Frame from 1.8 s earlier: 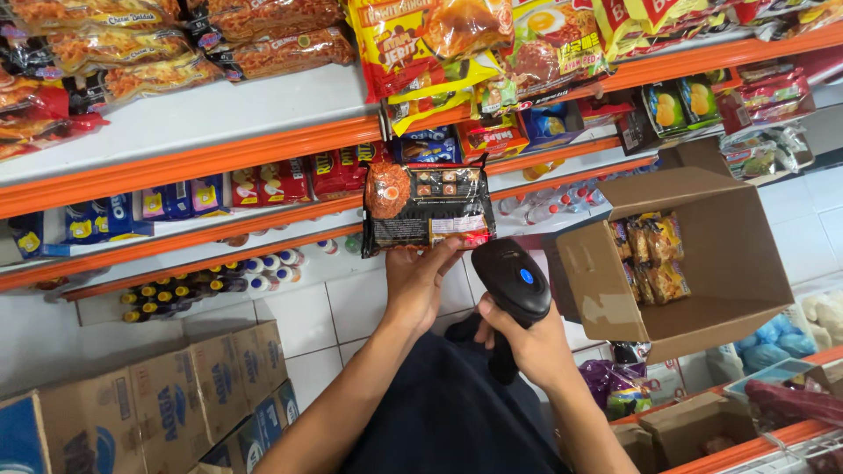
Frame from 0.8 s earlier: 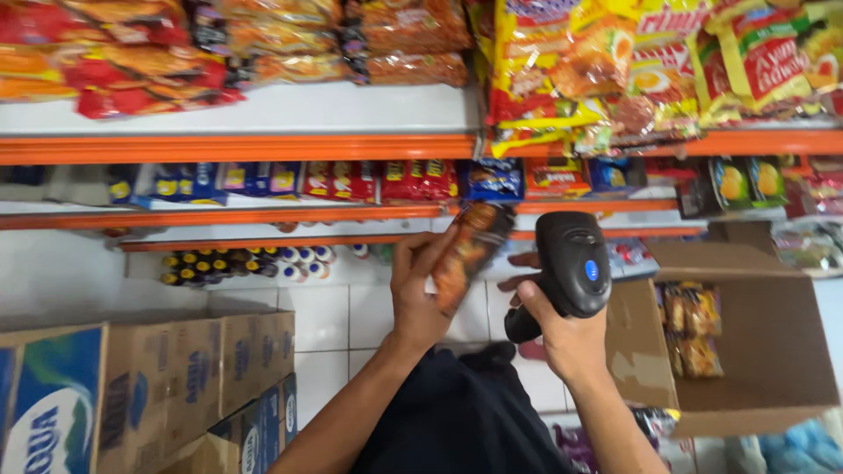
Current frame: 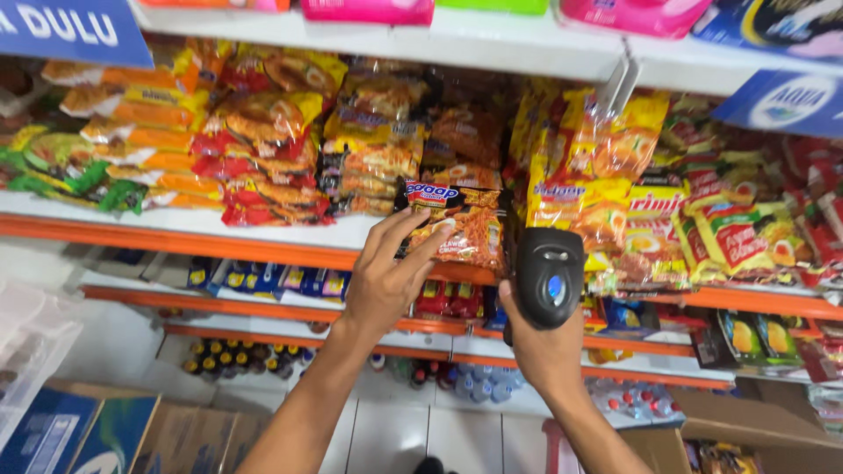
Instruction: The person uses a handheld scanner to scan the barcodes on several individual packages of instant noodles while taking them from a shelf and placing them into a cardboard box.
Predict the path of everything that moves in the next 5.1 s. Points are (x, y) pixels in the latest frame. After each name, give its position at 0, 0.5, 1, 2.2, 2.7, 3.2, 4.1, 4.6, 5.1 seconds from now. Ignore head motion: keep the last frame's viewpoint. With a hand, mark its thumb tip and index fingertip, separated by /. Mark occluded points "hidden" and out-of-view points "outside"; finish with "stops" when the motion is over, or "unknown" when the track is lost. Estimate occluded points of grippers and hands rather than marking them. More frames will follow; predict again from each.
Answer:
black handheld barcode scanner: (548, 278) (501, 256) (474, 204) (658, 464) (686, 430) (625, 444) (681, 438) outside (764, 456)
black and orange noodle packet: (454, 226) (463, 185) (449, 152) hidden hidden hidden hidden hidden hidden
black and orange noodle packet: hidden hidden hidden hidden hidden hidden (655, 457) (727, 431) (693, 401)
left hand: (427, 260)/(448, 228) (448, 225)/(465, 184) (446, 196)/(464, 156) (644, 431)/(647, 423) (664, 431)/(677, 406) (660, 431)/(666, 408) (676, 453)/(689, 413) (706, 454)/(732, 424) (693, 420)/(689, 391)
right hand: (503, 287)/(512, 287) (473, 279)/(486, 266) (444, 223)/(470, 186) (631, 457)/(631, 453) (672, 438)/(673, 440) (618, 463)/(625, 449) (677, 453)/(672, 452) outside/(777, 448) (724, 447)/(737, 443)

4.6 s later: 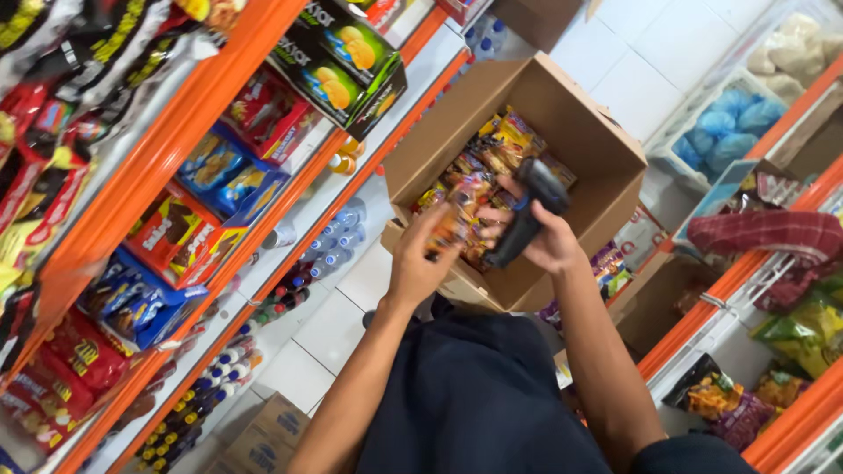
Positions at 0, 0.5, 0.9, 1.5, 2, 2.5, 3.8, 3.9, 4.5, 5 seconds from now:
black handheld barcode scanner: (536, 198) (498, 213) (495, 219) (480, 221) (450, 270) (436, 287) (219, 352) (167, 378) outside outside
black and orange noodle packet: (457, 221) (404, 235) (388, 235) (361, 238) (332, 238) (328, 243) outside outside outside outside
left hand: (458, 257)/(453, 214) (402, 273)/(390, 232) (374, 263)/(397, 237) (394, 257)/(376, 240) (373, 257)/(352, 247) (367, 263)/(341, 249) outside outside outside outside
right hand: (539, 210)/(506, 189) (464, 239)/(474, 219) (453, 244)/(466, 226) (439, 249)/(449, 228) (434, 298)/(433, 287) (424, 316)/(423, 306) (219, 410)/(195, 342) (165, 425)/(137, 375) outside outside

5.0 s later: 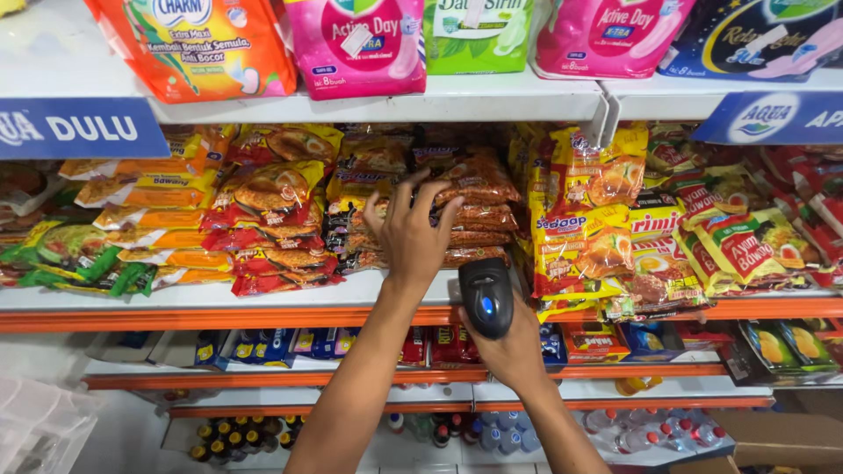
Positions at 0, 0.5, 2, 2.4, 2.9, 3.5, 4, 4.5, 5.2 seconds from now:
black handheld barcode scanner: (486, 298) (527, 365) (694, 461) (692, 456) (726, 457) outside (707, 453) (607, 410) (544, 388)
black and orange noodle packet: hidden hidden hidden hidden (689, 461) (768, 446) (631, 403) (527, 380) (454, 361)
left hand: (461, 202)/(445, 188) (464, 282)/(463, 281) outside/(724, 426) outside/(717, 425) outside/(727, 432) (757, 460)/(754, 429) (640, 425)/(635, 406) (537, 403)/(532, 383) (464, 387)/(460, 368)
right hand: (462, 310)/(477, 294) (495, 378)/(511, 354) (677, 452)/(675, 453) (676, 454)/(677, 457) (712, 465)/(711, 470) outside/(808, 466) (668, 454)/(675, 444) (571, 424)/(582, 413) (510, 399)/(515, 391)

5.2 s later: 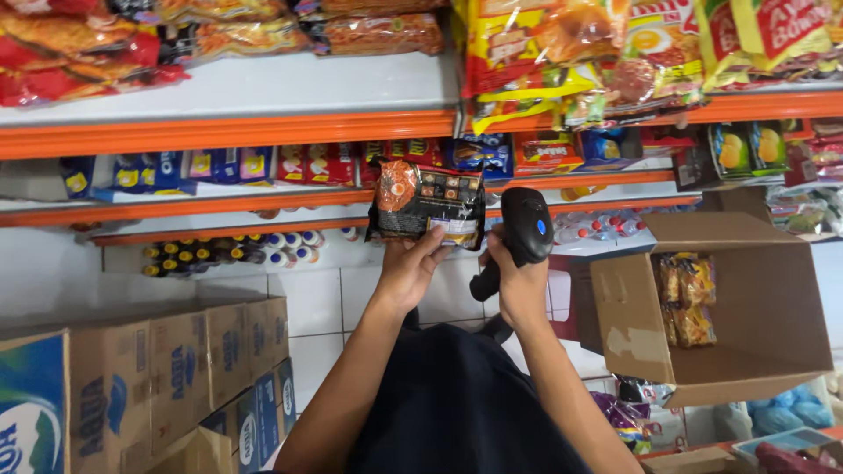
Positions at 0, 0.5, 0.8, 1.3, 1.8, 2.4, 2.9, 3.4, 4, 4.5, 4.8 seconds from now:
black handheld barcode scanner: (524, 229) (461, 279) (456, 280) (457, 272) (473, 230) (443, 271) (438, 275) (448, 268) (500, 221) (508, 168) (468, 136)
black and orange noodle packet: (427, 205) (384, 198) (384, 200) (381, 198) (388, 207) (370, 196) (369, 200) (367, 213) (389, 225) (371, 74) (387, 13)
left hand: (437, 232)/(433, 212) (397, 218)/(394, 202) (394, 222)/(394, 207) (407, 232)/(401, 213) (413, 238)/(408, 219) (394, 224)/(386, 208) (395, 226)/(383, 206) (393, 233)/(377, 209) (382, 269)/(363, 229) (362, 141)/(325, 76) (383, 87)/(343, 23)
right hand: (487, 242)/(493, 233) (439, 298)/(441, 301) (433, 299)/(435, 302) (430, 290)/(431, 291) (431, 244)/(445, 235) (420, 286)/(424, 296) (414, 293)/(416, 300) (421, 287)/(419, 283) (443, 245)/(466, 219) (450, 176)/(476, 143) (421, 159)/(432, 163)

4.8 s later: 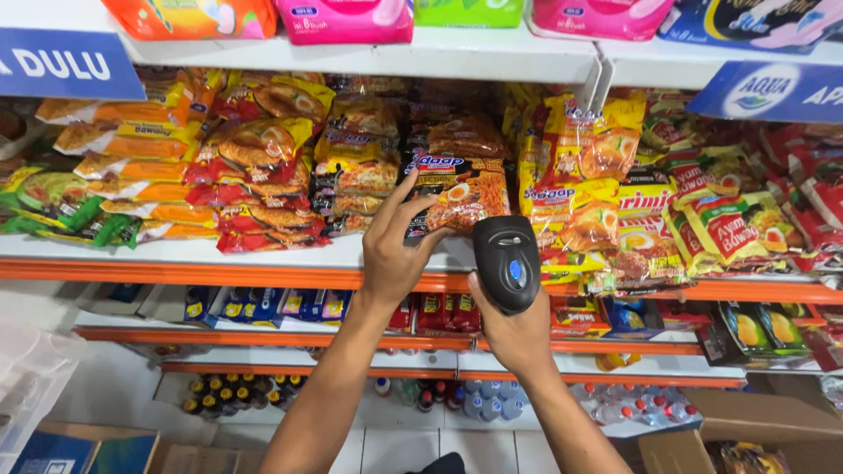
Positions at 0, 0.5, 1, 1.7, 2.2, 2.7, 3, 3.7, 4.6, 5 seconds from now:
black handheld barcode scanner: (507, 265) (487, 228) (536, 278) (684, 442) (804, 467) (656, 421) (660, 420) (656, 422) (692, 423) (738, 443)
black and orange noodle packet: (458, 194) (456, 170) (458, 180) hidden hidden hidden hidden hidden hidden hidden
black and orange noodle packet: hidden hidden hidden hidden hidden hidden hidden hidden (656, 413) (702, 424)
left hand: (451, 232)/(432, 197) (451, 204)/(433, 172) (447, 218)/(427, 188) (669, 433)/(678, 426) (660, 454)/(674, 438) (652, 433)/(665, 432) (653, 429)/(667, 434) (652, 432)/(664, 436) (679, 449)/(685, 425) (682, 432)/(727, 408)
right hand: (474, 278)/(481, 282) (456, 248)/(463, 233) (506, 295)/(505, 257) (658, 440)/(663, 434) (784, 455)/(776, 453) (643, 421)/(642, 421) (643, 413)/(648, 415) (635, 413)/(642, 416) (674, 417)/(672, 419) (716, 447)/(708, 430)

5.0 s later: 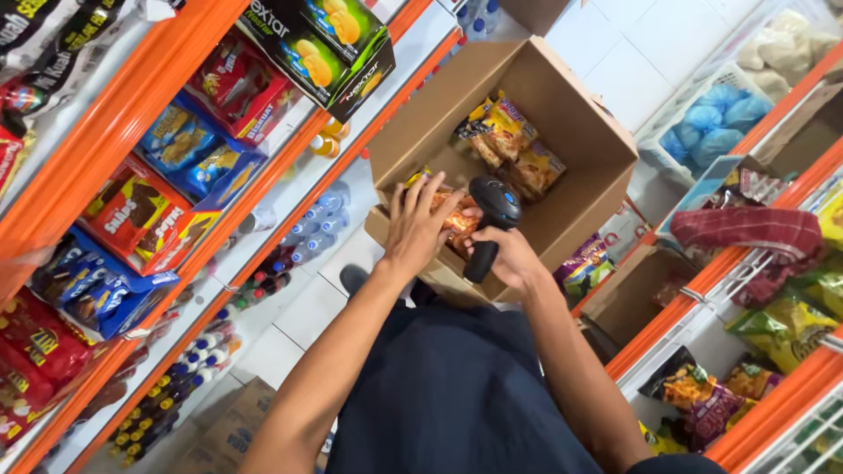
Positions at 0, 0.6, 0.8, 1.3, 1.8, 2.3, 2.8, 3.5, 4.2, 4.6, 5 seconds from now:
black handheld barcode scanner: (494, 208) (535, 207) (528, 209) (548, 207) (492, 252) (485, 257) (537, 215) (537, 179) (552, 179) (499, 242) (523, 232)
black and orange noodle packet: (454, 219) (452, 186) (452, 188) (440, 169) (432, 159) (433, 159) (437, 165) (474, 247) (477, 208) (492, 174) (493, 172)
left hand: (446, 239)/(462, 189) (449, 196)/(447, 182) (447, 201)/(447, 188) (441, 193)/(439, 180) (430, 181)/(426, 166) (431, 180)/(427, 168) (435, 185)/(438, 173) (482, 220)/(478, 206) (467, 197)/(467, 193) (448, 184)/(453, 178) (444, 189)/(447, 184)
right hand: (475, 233)/(467, 213) (498, 225)/(509, 201) (487, 227)/(503, 203) (508, 217)/(519, 205) (462, 271)/(465, 267) (454, 277)/(460, 268) (485, 228)/(495, 215) (491, 218)/(504, 198) (511, 201)/(517, 193) (466, 269)/(477, 257) (476, 253)/(483, 240)

